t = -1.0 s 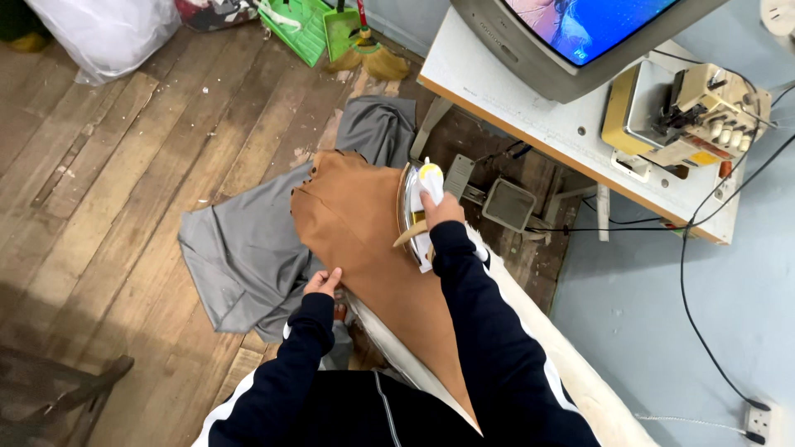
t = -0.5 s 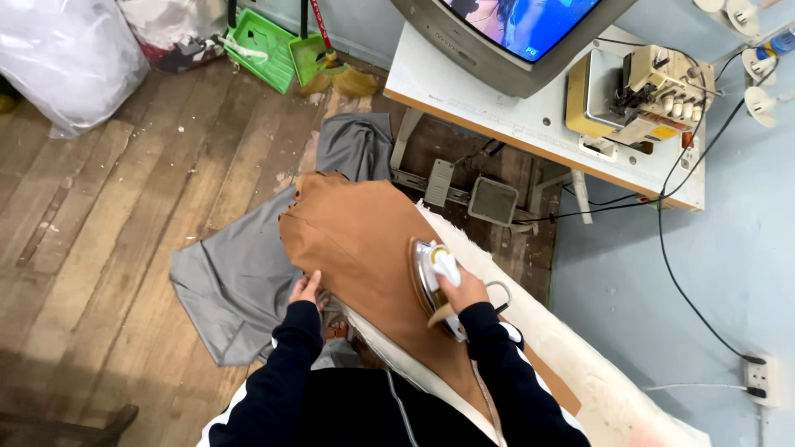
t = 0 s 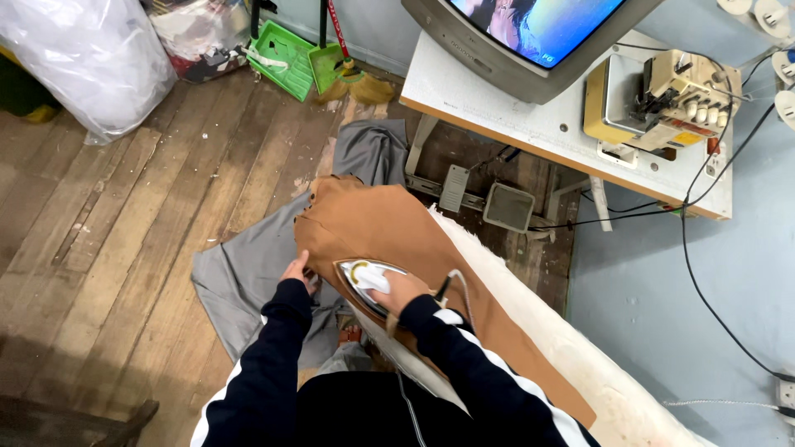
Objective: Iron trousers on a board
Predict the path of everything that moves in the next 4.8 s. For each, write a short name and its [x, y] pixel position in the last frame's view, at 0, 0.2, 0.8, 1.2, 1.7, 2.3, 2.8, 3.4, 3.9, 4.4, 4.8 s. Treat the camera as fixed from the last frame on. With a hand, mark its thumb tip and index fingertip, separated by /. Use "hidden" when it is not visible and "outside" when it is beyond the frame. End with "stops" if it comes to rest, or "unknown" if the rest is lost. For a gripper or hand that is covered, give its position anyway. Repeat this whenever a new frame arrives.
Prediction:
white and chrome clothes iron: [373, 286] [369, 290] [375, 301] [367, 300] [422, 334] [380, 248] [414, 301] [421, 261] [443, 315] [447, 272] [469, 337]
left hand: [312, 247]/[306, 255] [305, 246]/[299, 254] [287, 290]/[301, 291] [289, 327]/[298, 327] [346, 283]/[342, 291] [337, 281]/[334, 291] [341, 276]/[326, 288] [351, 274]/[338, 276] [344, 280]/[330, 280] [346, 283]/[329, 284] [358, 284]/[317, 264]
right hand: [369, 290]/[382, 283] [361, 300]/[379, 293] [367, 309]/[384, 301] [357, 308]/[377, 300] [423, 344]/[442, 342] [375, 242]/[396, 246] [409, 303]/[429, 306] [414, 253]/[433, 260] [439, 318]/[456, 324] [444, 261]/[460, 266] [465, 332]/[479, 338]

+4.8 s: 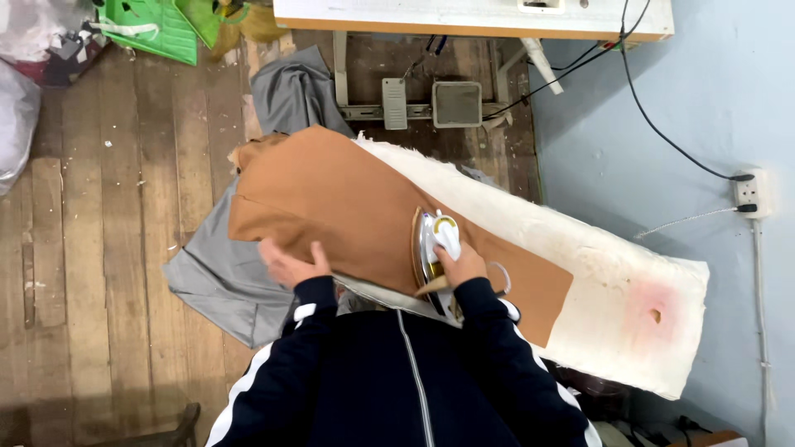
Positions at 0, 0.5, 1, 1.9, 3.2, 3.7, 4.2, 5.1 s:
white and chrome clothes iron: [437, 252] [635, 353] [688, 390] [634, 339] stops
brown trousers: [379, 223] [379, 223] [379, 223] [414, 250] [312, 215] [317, 294] [393, 237] [391, 225]
left hand: [314, 241]/[264, 238] [396, 269]/[381, 231] [390, 267]/[374, 231] [359, 272]/[366, 254] [58, 157]/[66, 153] [112, 167]/[108, 172] [339, 133]/[328, 137] [421, 278]/[408, 240]
right hand: [434, 248]/[452, 248] [721, 378]/[660, 358] [726, 379]/[700, 403] [505, 341]/[513, 319] [600, 295]/[605, 286] [612, 349]/[604, 341] [575, 287]/[572, 286] [493, 315]/[508, 295]

